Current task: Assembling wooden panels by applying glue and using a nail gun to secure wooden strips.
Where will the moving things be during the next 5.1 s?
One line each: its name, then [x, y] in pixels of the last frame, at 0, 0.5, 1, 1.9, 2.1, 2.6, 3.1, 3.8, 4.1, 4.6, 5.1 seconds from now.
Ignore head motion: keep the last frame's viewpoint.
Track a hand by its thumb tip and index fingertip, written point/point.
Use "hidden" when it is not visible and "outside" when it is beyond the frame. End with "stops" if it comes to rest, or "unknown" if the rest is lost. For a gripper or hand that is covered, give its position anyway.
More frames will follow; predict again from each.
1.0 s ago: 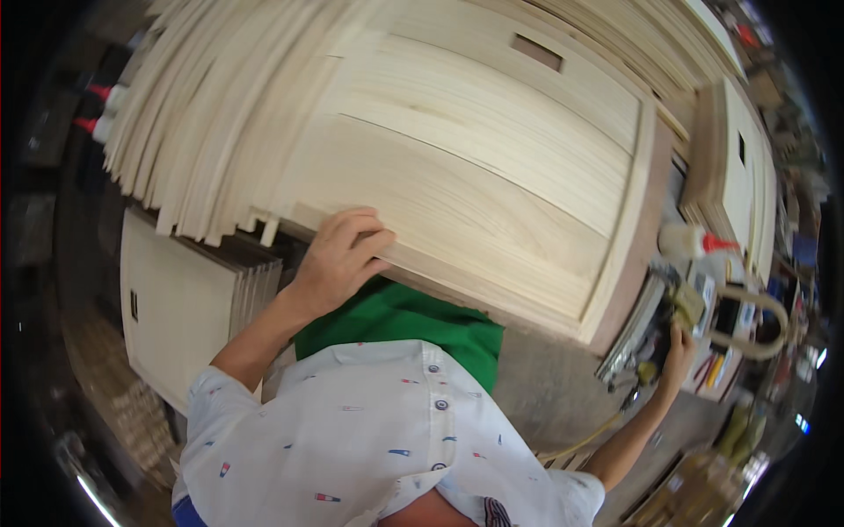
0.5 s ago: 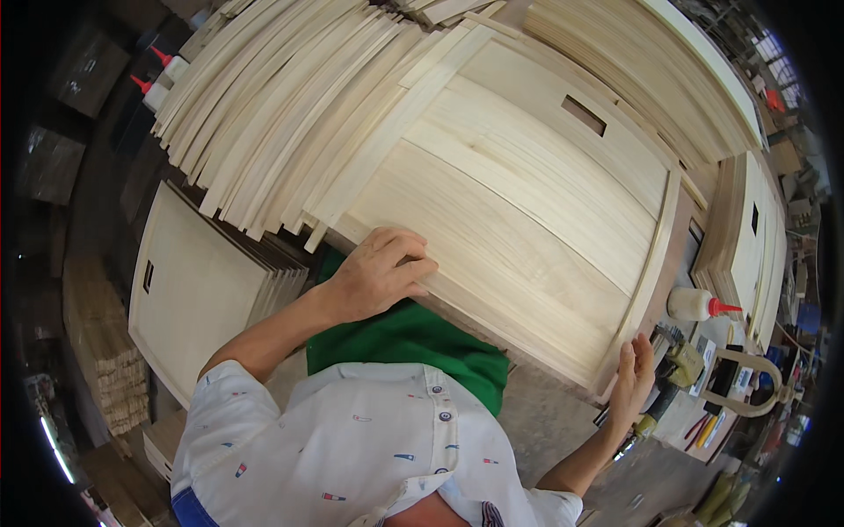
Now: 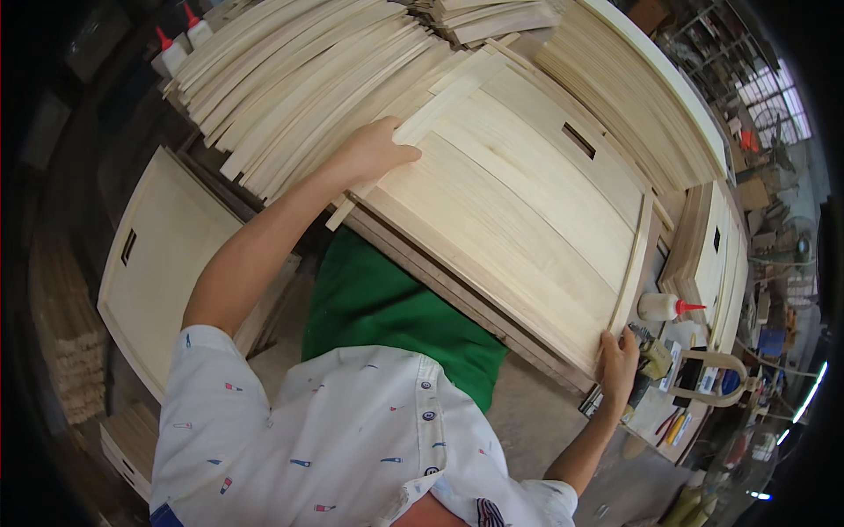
framed wooden panel with handle slot: [508, 204] [366, 148] [186, 310] [182, 265] stops
wooden board with rectangular slot: [715, 250] [715, 250] [715, 250] [715, 250] [715, 250] [708, 252] [722, 170] [555, 142] [555, 139] [585, 139] [550, 160]
left hand: [409, 154]/[396, 128] [229, 239]/[221, 225] [148, 402]/[147, 414] [314, 247]/[317, 231] [486, 243]/[500, 230] [477, 245]/[490, 237] [488, 240]/[500, 228] [494, 246]/[506, 236] [493, 166]/[490, 127] [490, 313]/[506, 294] [426, 335]/[439, 320]
right hand: [609, 333]/[609, 326] [602, 252]/[623, 233] [227, 242]/[234, 221] [528, 204]/[516, 195] [700, 208]/[709, 217] [698, 229]/[705, 242] [721, 175]/[728, 161] [571, 181]/[575, 156] [568, 174]/[573, 152] [607, 160]/[600, 142] [578, 192]/[568, 179]

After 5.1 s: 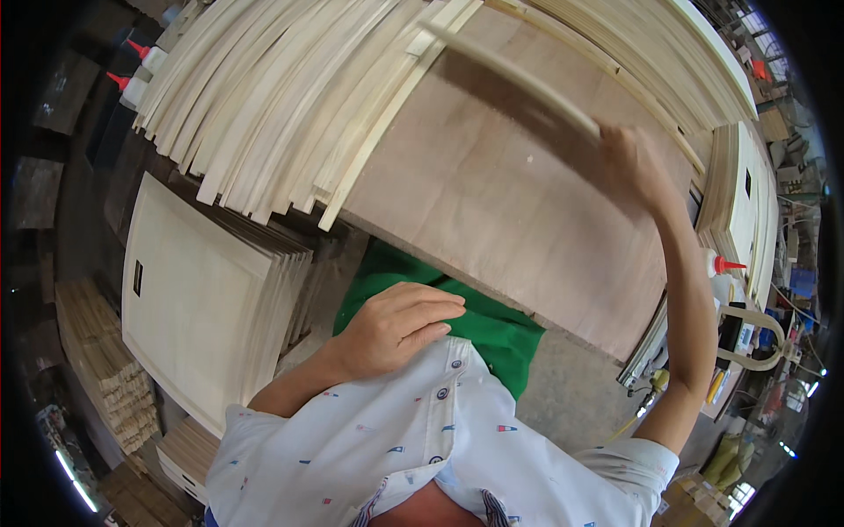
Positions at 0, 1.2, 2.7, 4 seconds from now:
wooden board with rectangular slot: [567, 108] [580, 88] [577, 94] [577, 94]
plain wide wooden board: [712, 46] [712, 46] [681, 14] [551, 155]
left hand: [443, 329]/[456, 312] [506, 166]/[516, 152] outside [428, 120]/[421, 95]
right hand: [603, 144]/[590, 130] [579, 124]/[581, 90] [748, 101]/[749, 105] [642, 268]/[652, 262]

